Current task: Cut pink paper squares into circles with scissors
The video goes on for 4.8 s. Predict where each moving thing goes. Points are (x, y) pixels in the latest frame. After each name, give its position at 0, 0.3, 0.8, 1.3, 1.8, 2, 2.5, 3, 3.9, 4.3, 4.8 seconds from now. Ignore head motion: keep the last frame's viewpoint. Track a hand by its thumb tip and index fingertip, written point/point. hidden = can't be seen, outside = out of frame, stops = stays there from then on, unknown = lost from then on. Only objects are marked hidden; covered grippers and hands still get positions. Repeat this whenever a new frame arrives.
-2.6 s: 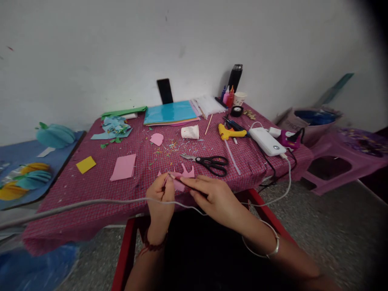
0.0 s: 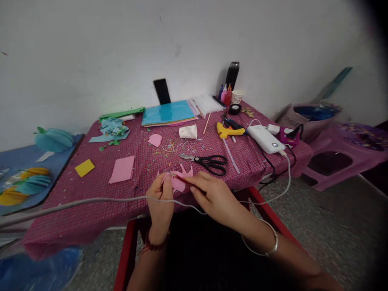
red pencil: (183, 179) (182, 183) (184, 180) (186, 180) (183, 180) (184, 179) (184, 180) (186, 180) (183, 182) (201, 158) (210, 154)
pink paper circle: (177, 184) (178, 184) (178, 184) (175, 185) (177, 186) (177, 186) (175, 183) (177, 185) (177, 187) (170, 180) (169, 177)
left hand: (170, 176)/(175, 175) (171, 177)/(177, 180) (170, 177)/(177, 176) (171, 175)/(171, 175) (169, 177)/(174, 175) (170, 177)/(174, 175) (169, 179)/(172, 174) (169, 178)/(174, 176) (170, 180)/(174, 181) (163, 175)/(167, 172) (157, 178)/(165, 175)
right hand: (193, 187)/(181, 177) (192, 188)/(179, 179) (192, 189)/(180, 178) (195, 187)/(182, 176) (193, 187)/(179, 175) (194, 187)/(181, 176) (194, 188)/(181, 176) (195, 188)/(181, 177) (191, 190)/(177, 179) (206, 162)/(195, 154) (182, 174)/(178, 172)

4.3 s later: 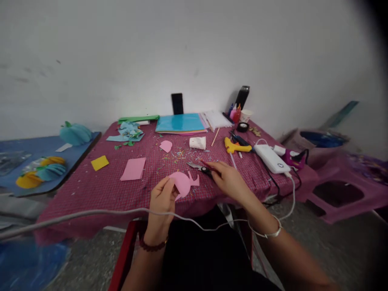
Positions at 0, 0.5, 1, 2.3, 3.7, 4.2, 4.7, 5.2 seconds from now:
red pencil: (210, 167) (218, 163) stops
pink paper circle: (180, 184) (181, 181) (181, 182) (193, 176) (199, 164) (203, 165) stops
pink paper sheet: (133, 169) (133, 169) (133, 169) (133, 169) (142, 164) (141, 157) (174, 160) (180, 171)
left hand: (175, 178)/(178, 176) (172, 178)/(178, 178) (178, 182)/(179, 186) (130, 177)/(132, 166) (138, 170)/(142, 154) (138, 158)/(137, 155) (164, 169)/(161, 169) (162, 169)/(163, 154)
right hand: (213, 172)/(204, 163) (194, 179)/(189, 177) (187, 183)/(192, 186) (196, 175)/(199, 178) (202, 165)/(204, 165) (205, 159)/(202, 154) (186, 164)/(183, 152) (188, 161)/(193, 162)

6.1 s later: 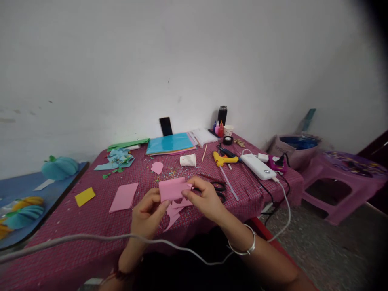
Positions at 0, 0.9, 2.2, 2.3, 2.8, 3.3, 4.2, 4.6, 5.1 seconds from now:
pink paper circle: (196, 182) (196, 182) (196, 182) (196, 182) hidden hidden (187, 187) (192, 193) (189, 193)
pink paper sheet: (173, 189) (173, 191) (163, 209) (162, 210) (160, 195) (173, 184) (185, 182) (191, 188) (188, 188)
left hand: (169, 202)/(169, 204) (169, 199)/(171, 212) unknown
right hand: (184, 191)/(185, 194) (183, 200)/(186, 183) (199, 206)/(202, 213) (202, 188)/(203, 194) (196, 182)/(194, 183) (177, 186)/(172, 185) (202, 183)/(201, 181) (199, 183)/(203, 188) (199, 185)/(202, 190)

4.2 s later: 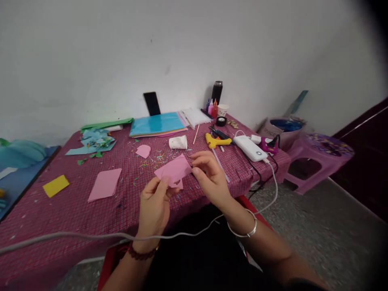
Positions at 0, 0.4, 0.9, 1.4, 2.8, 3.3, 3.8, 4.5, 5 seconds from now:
pink paper circle: (176, 172) (182, 178) (179, 179) (180, 179) (179, 179) (180, 177) (179, 178) (185, 177) (185, 176)
pink paper sheet: (173, 168) (179, 174) (177, 174) (177, 174) (178, 174) (179, 173) (178, 174) (184, 171) (184, 172)
left hand: (170, 176)/(170, 176) (177, 179)/(178, 173) (172, 175)/(179, 172) (171, 174)/(178, 172) (179, 179)/(180, 176) (177, 179)/(178, 177) (174, 179)/(176, 179) (184, 184)/(182, 184) (181, 184)/(180, 189)
right hand: (192, 168)/(191, 166) (189, 169)/(193, 174) (189, 171)/(193, 175) (190, 172)/(193, 176) (191, 175)/(195, 179) (199, 166)/(193, 168) (186, 183)/(192, 189) (192, 179)/(192, 185) (191, 178)/(188, 179)

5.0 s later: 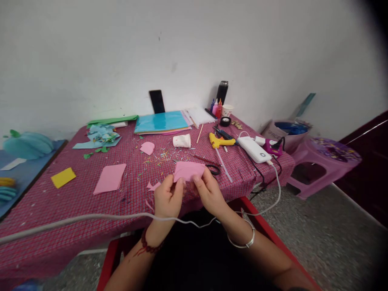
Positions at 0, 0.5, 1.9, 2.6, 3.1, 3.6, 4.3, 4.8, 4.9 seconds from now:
left hand: (185, 181)/(184, 186) (180, 180)/(181, 188) (177, 177)/(172, 193) (177, 176)/(172, 193) (182, 180)/(181, 188) (179, 176)/(180, 185) (182, 180)/(182, 189) stops
right hand: (195, 176)/(192, 176) (196, 174)/(194, 174) (196, 176)/(191, 175) (196, 176)/(193, 176) (198, 172)/(195, 172) (209, 169)/(206, 166) (201, 173)/(204, 178) stops

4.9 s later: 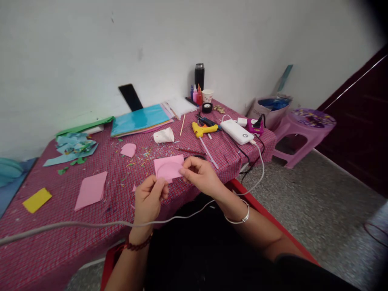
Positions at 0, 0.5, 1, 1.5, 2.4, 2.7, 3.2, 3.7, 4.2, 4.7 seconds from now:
pink paper circle: (169, 171) (165, 172) (166, 173) (168, 171) (169, 171) (167, 172) (166, 172) (163, 171) (157, 177) (158, 179)
pink paper sheet: (169, 166) (164, 168) (165, 169) (167, 167) (168, 166) (167, 167) (166, 167) (162, 167) (155, 172) (156, 175)
left hand: (163, 178)/(166, 186) (159, 178)/(158, 188) (159, 180)/(160, 190) (152, 175)/(163, 188) (161, 179)/(161, 190) (163, 179)/(166, 189) (161, 178)/(166, 188) (162, 179)/(163, 188) stops
right hand: (178, 170)/(186, 174) (181, 169)/(181, 177) (174, 177)/(182, 183) (176, 176)/(182, 182) (176, 175)/(182, 182) (175, 177)/(181, 183) (175, 177)/(180, 184) (172, 175)/(179, 182) (167, 190)/(173, 188) (167, 181)/(175, 187)

